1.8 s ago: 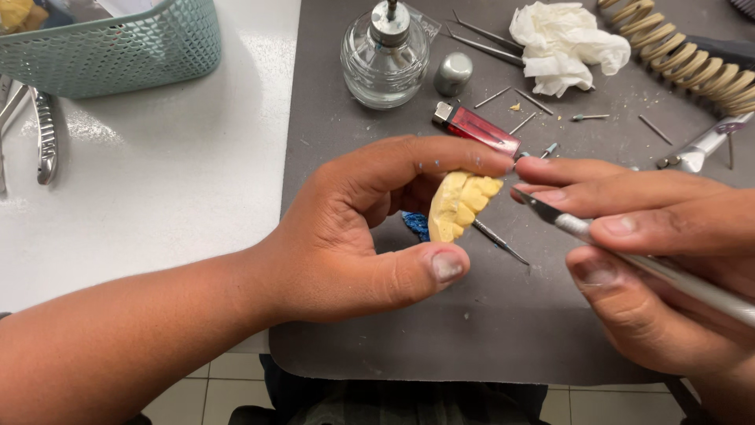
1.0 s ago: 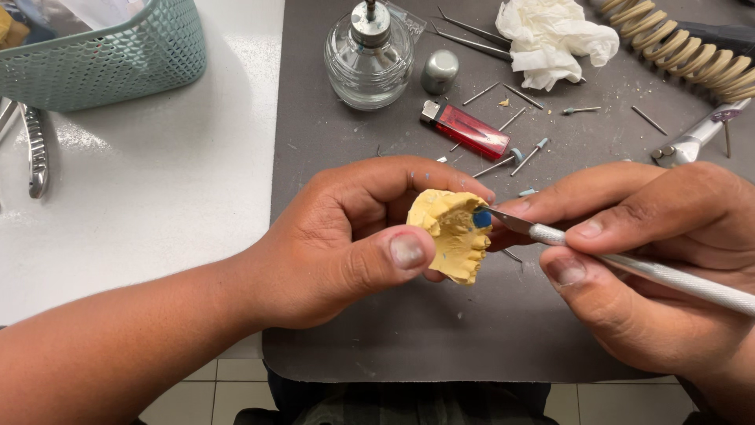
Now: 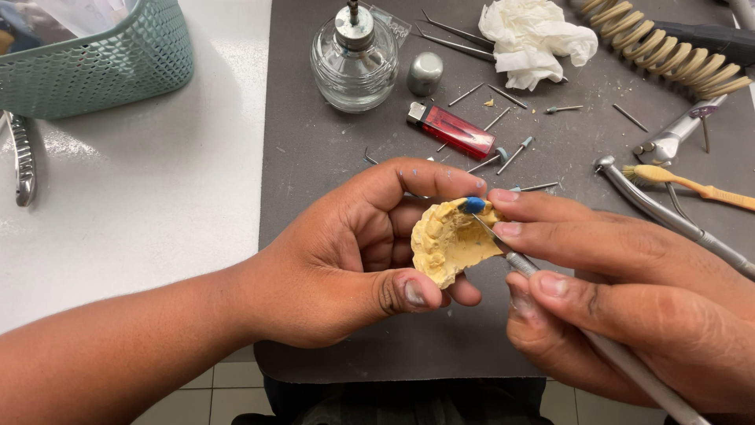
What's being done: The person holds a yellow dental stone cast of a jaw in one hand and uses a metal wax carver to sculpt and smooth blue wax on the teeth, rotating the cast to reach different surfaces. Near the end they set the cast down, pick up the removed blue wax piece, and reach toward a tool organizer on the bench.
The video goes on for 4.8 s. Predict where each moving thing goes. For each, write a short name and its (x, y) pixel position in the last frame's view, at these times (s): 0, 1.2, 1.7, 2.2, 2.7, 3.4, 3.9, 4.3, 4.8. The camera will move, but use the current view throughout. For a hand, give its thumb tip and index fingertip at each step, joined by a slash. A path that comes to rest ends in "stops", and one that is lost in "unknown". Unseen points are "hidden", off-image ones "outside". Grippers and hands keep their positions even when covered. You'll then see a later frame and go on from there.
yellow dental stone cast: (454, 240) (458, 248) (458, 256) (458, 256) (455, 256) (452, 258) (456, 263) stops
metal wax carving knife: (596, 336) (599, 350) (585, 356) (583, 356) (569, 359) (562, 364) (566, 366) (569, 364) (583, 361)
left hand: (439, 292)/(475, 193) (432, 308)/(477, 207) (459, 327)/(474, 209) (462, 330)/(477, 211) (469, 326)/(475, 207) (462, 321)/(469, 208) (465, 328)/(473, 215) (469, 328)/(481, 217) (467, 327)/(479, 215)
right hand: (515, 301)/(546, 265) (508, 310)/(553, 276) (498, 322)/(534, 286) (497, 327)/(525, 287) (484, 320)/(519, 288) (482, 306)/(519, 285) (482, 311)/(522, 290) (487, 323)/(529, 299) (501, 323)/(530, 291)

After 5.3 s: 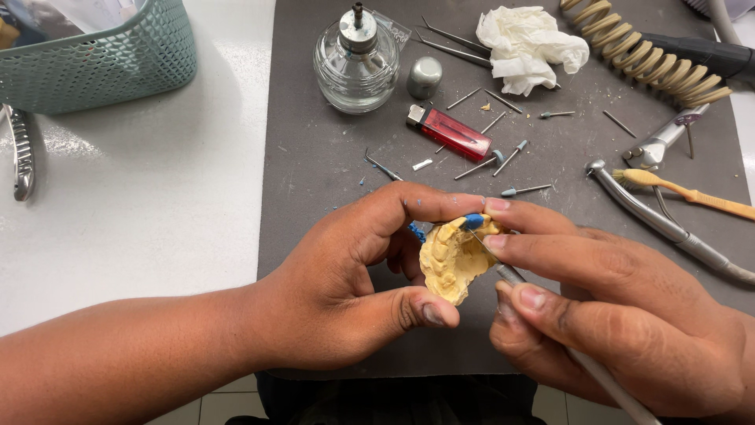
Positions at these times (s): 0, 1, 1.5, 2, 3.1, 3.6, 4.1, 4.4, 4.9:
left hand: (466, 320)/(478, 211) (465, 317)/(473, 212) (456, 315)/(476, 212) (454, 320)/(473, 219) (464, 319)/(475, 218) (463, 325)/(472, 223) (461, 328)/(473, 226) (464, 328)/(475, 223) (452, 327)/(474, 226)
right hand: (492, 317)/(514, 285) (505, 318)/(534, 282) (496, 312)/(523, 278) (489, 318)/(524, 288) (497, 322)/(519, 290) stops

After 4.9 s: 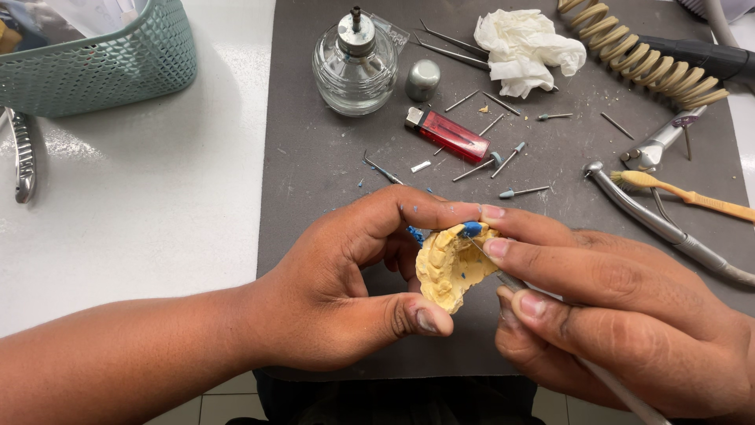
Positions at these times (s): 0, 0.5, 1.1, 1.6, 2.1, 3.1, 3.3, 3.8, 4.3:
yellow dental stone cast: (453, 263) (454, 264) (452, 265) (455, 267) (453, 267) (454, 271) (456, 273) (406, 244) (392, 275)
metal wax carving knife: (578, 355) (586, 356) (580, 356) (588, 360) (580, 359) (591, 370) (612, 364) (610, 349) (533, 350)
left hand: (453, 329)/(473, 228) (459, 329)/(472, 229) (459, 328)/(473, 227) (455, 333)/(476, 226) (460, 332)/(475, 228) (451, 338)/(470, 228) (453, 343)/(467, 231) (385, 200)/(446, 223) (401, 212)/(411, 260)
right hand: (495, 323)/(520, 295) (502, 321)/(528, 290) (494, 320)/(526, 293) (495, 334)/(525, 300) (494, 329)/(524, 295) (528, 334)/(538, 303) (515, 331)/(555, 296) (533, 319)/(560, 285) (476, 346)/(475, 307)

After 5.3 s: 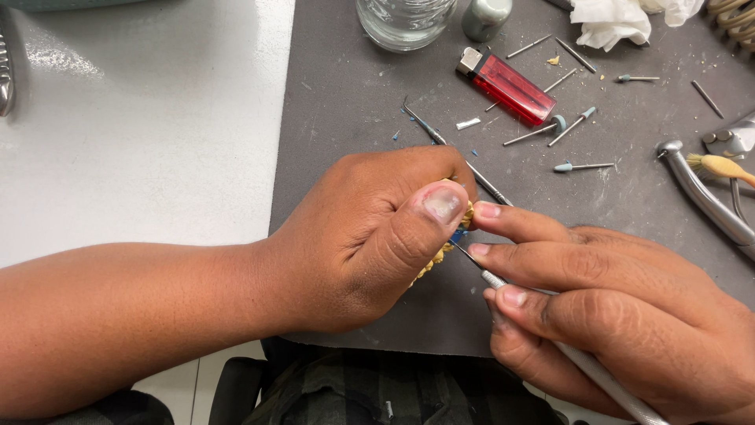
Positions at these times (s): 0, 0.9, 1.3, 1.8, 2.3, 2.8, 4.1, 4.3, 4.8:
yellow dental stone cast: (441, 250) (440, 254) (441, 251) (443, 249) (434, 248) (427, 216) (503, 229) stops
metal wax carving knife: (566, 349) (590, 375) (618, 352) (620, 348) (643, 334) (626, 306) (678, 339) (673, 337) (658, 339)
left hand: (468, 184)/(451, 237) (432, 233)/(456, 249) (437, 218)/(463, 236) (424, 247)/(458, 232) (431, 192)/(487, 218) (421, 120)/(511, 164) (487, 241)/(537, 188) (486, 252)/(532, 197) (477, 255)/(528, 202)
right hand: (486, 322)/(512, 293) (497, 328)/(529, 317) (512, 316)/(541, 299) (512, 320)/(534, 305) (551, 281)/(589, 257) (547, 247)/(573, 228) (588, 299)/(627, 257) (582, 295)/(627, 260) (578, 294)/(608, 269)

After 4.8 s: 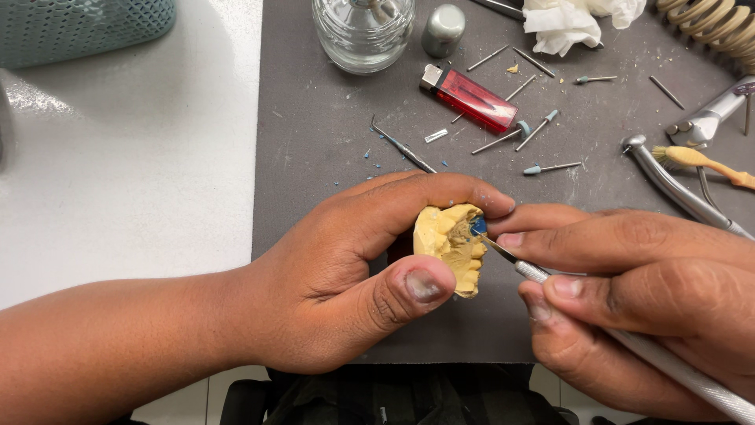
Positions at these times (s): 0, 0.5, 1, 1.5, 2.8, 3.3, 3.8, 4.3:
yellow dental stone cast: (451, 246) (449, 248) (450, 254) (451, 265) (477, 266) (477, 268) (422, 179) (336, 256)
metal wax carving knife: (623, 335) (623, 341) (633, 352) (631, 362) (690, 374) (716, 391) (722, 264) (672, 252)
left hand: (417, 275)/(484, 213) (420, 273)/(481, 214) (420, 275)/(479, 217) (420, 282)/(480, 233) (428, 323)/(493, 212) (437, 327)/(497, 215) (432, 257)/(442, 142) (354, 297)/(339, 216)
right hand: (548, 296)/(570, 270) (528, 298)/(561, 288) (520, 312)/(562, 295) (513, 317)/(554, 310) (559, 315)/(600, 292) (558, 320)/(601, 290) (610, 212)/(624, 182) (578, 164)/(566, 163)

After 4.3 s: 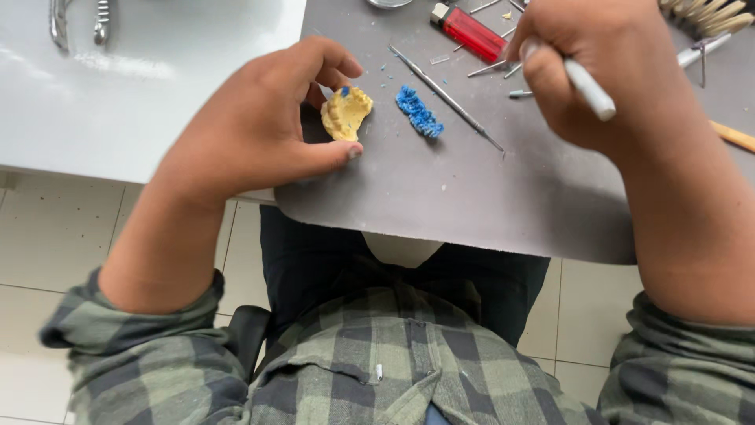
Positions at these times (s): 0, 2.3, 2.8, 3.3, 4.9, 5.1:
yellow dental stone cast: (346, 113) (311, 91) (311, 91) (313, 97) (269, 63) (284, 62)
metal wax carving knife: (580, 80) (521, 22) stops
rough blue wax piece: (419, 112) (419, 112) (419, 112) (419, 112) outside (371, 56)
left hand: (356, 151)/(352, 70) (319, 128)/(286, 50) (341, 126)/(289, 49) (340, 126)/(293, 90) (269, 67)/(248, 38) (284, 68)/(268, 39)

